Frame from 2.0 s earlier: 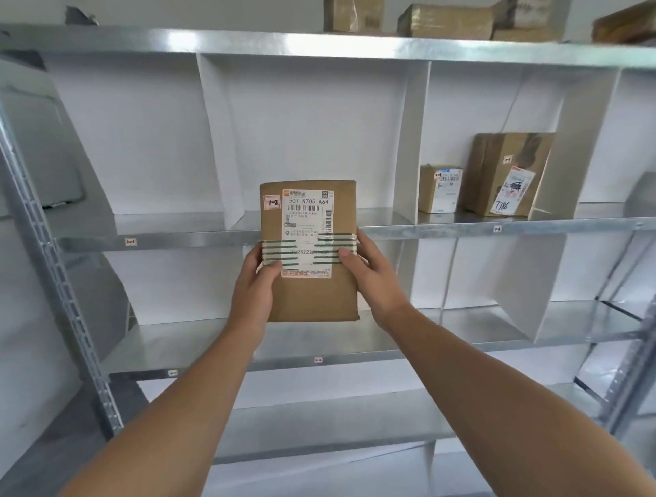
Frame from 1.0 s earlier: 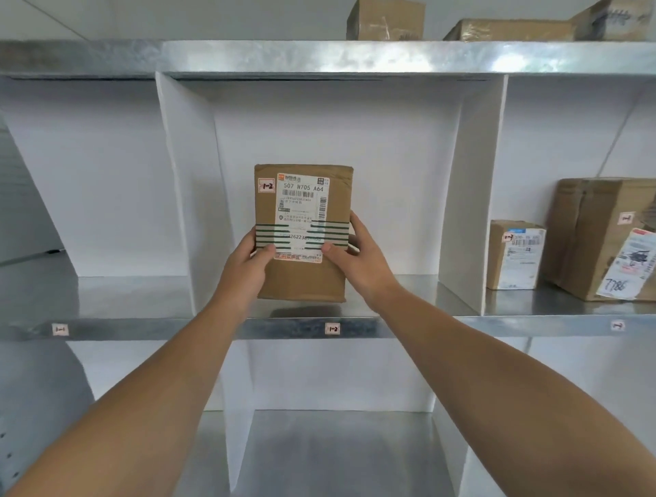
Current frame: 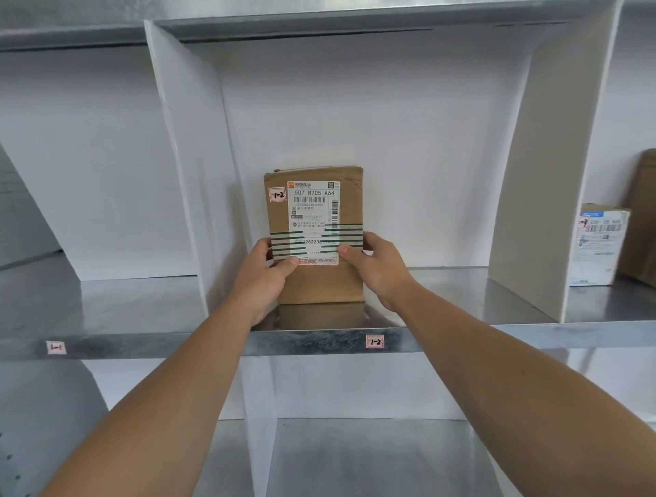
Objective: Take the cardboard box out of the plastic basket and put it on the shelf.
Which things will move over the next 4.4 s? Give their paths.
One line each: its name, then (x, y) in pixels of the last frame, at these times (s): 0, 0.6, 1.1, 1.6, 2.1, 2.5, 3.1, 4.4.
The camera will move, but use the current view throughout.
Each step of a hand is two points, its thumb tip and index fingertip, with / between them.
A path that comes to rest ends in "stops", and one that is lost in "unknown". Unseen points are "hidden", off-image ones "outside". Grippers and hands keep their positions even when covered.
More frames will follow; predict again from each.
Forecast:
left hand: (297, 258)/(287, 240) (294, 254)/(272, 229) (281, 248)/(249, 216) (288, 362)/(239, 288) outside unknown
right hand: (342, 245)/(343, 234) (335, 242)/(374, 223) (350, 247)/(389, 208) (343, 362)/(354, 282) outside unknown

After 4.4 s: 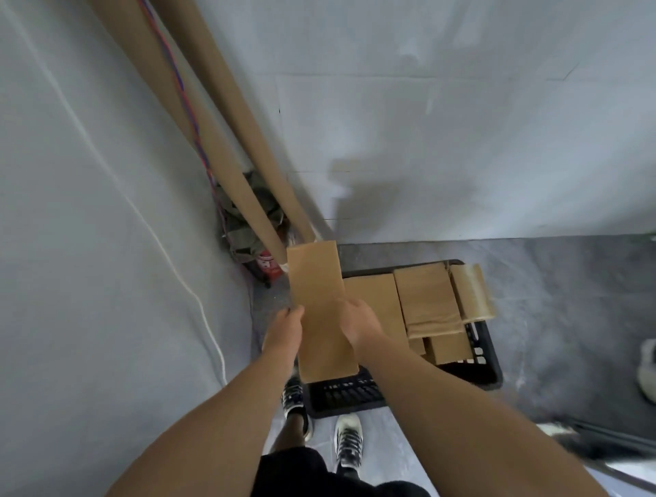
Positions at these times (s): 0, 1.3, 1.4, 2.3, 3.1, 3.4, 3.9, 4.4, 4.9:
tall narrow cardboard box: (321, 310) (383, 376) (390, 392) hidden hidden hidden hidden hidden hidden
left hand: (300, 302)/(300, 308) (321, 336)/(365, 334) (325, 368)/(363, 365) unknown
right hand: (341, 300)/(339, 307) (463, 331)/(392, 311) (459, 341)/(403, 328) unknown

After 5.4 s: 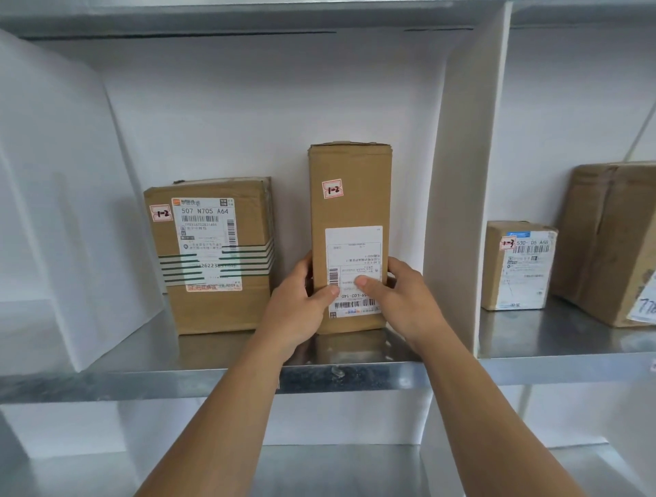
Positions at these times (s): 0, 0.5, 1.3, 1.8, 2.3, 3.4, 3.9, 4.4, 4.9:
tall narrow cardboard box: (350, 238) (349, 235) (283, 307) stops
left hand: (338, 284)/(322, 252) (341, 288)/(321, 250) (256, 296)/(222, 238) outside unknown
right hand: (360, 275)/(361, 260) (359, 272)/(364, 253) (300, 280)/(327, 218) outside unknown

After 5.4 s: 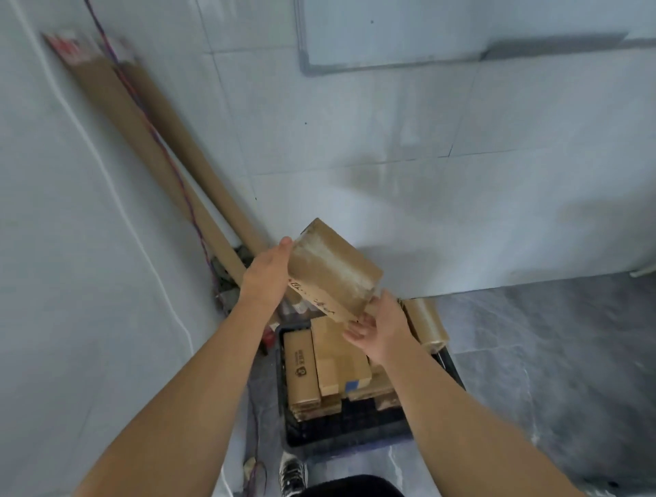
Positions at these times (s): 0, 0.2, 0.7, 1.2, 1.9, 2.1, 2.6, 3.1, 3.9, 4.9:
small cardboard box with orange-edged label: (331, 272) (339, 269) (358, 296) (408, 387) outside hidden hidden hidden hidden hidden
left hand: (286, 237)/(297, 259) (281, 238)/(288, 244) (283, 280)/(296, 284) (330, 373)/(350, 376) outside unknown
right hand: (377, 291)/(361, 300) (401, 283)/(372, 295) (431, 290)/(409, 296) (507, 367)/(466, 359) unknown

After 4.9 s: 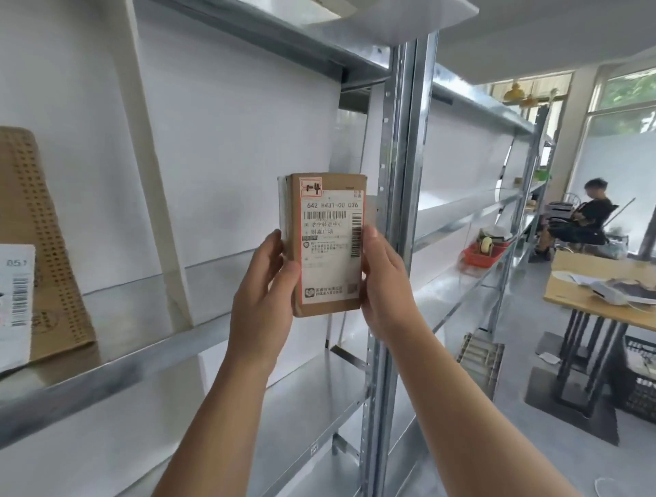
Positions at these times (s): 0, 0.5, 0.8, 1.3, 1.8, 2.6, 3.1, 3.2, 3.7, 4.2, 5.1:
small cardboard box with orange-edged label: (324, 244) (281, 228) (269, 233) (271, 235) (252, 231) (243, 227) (252, 226) (252, 226) (252, 226) hidden hidden
left hand: (294, 257)/(297, 229) (286, 226)/(279, 211) (260, 242)/(265, 220) (256, 252)/(259, 239) (238, 246)/(237, 240) (232, 246)/(231, 234) (242, 223)/(217, 192) (250, 222)/(229, 187) (105, 435)/outside unknown
right hand: (367, 228)/(338, 224) (298, 206)/(279, 210) (281, 216)/(267, 214) (284, 233)/(271, 228) (265, 231)/(254, 227) (256, 222)/(244, 220) (285, 210)/(281, 185) (289, 213)/(281, 182) (156, 404)/(100, 312) unknown

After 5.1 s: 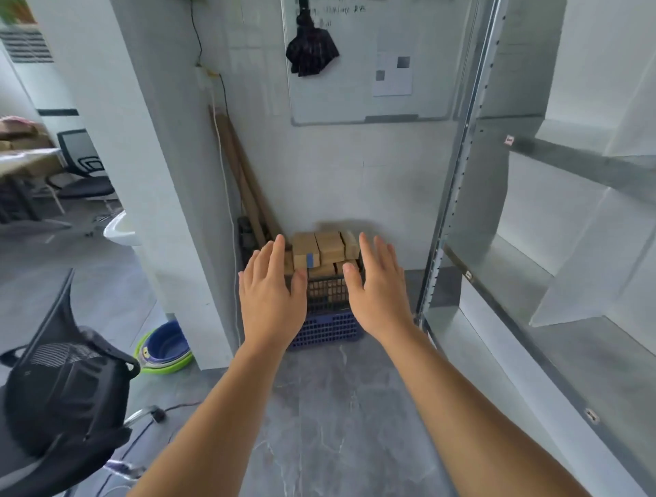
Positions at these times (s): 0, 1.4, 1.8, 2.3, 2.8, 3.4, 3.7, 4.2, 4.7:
cardboard box with blue tape: (305, 250) (305, 250) (305, 250) (305, 250) (303, 249) (300, 209) (300, 197) (303, 197) (299, 191)
left hand: (298, 268)/(278, 237) (290, 203)/(283, 199) (294, 217)/(288, 220) (295, 238)/(298, 242) (289, 232)/(290, 243) (280, 194)/(286, 202) (278, 181)/(287, 188) (287, 171)/(291, 183) (287, 176)/(287, 181)
right hand: (348, 262)/(363, 232) (310, 199)/(318, 198) (312, 221)/(313, 225) (311, 238)/(315, 243) (310, 234)/(315, 242) (321, 189)/(311, 201) (319, 177)/(313, 193) (311, 172)/(308, 182) (312, 174)/(311, 170)

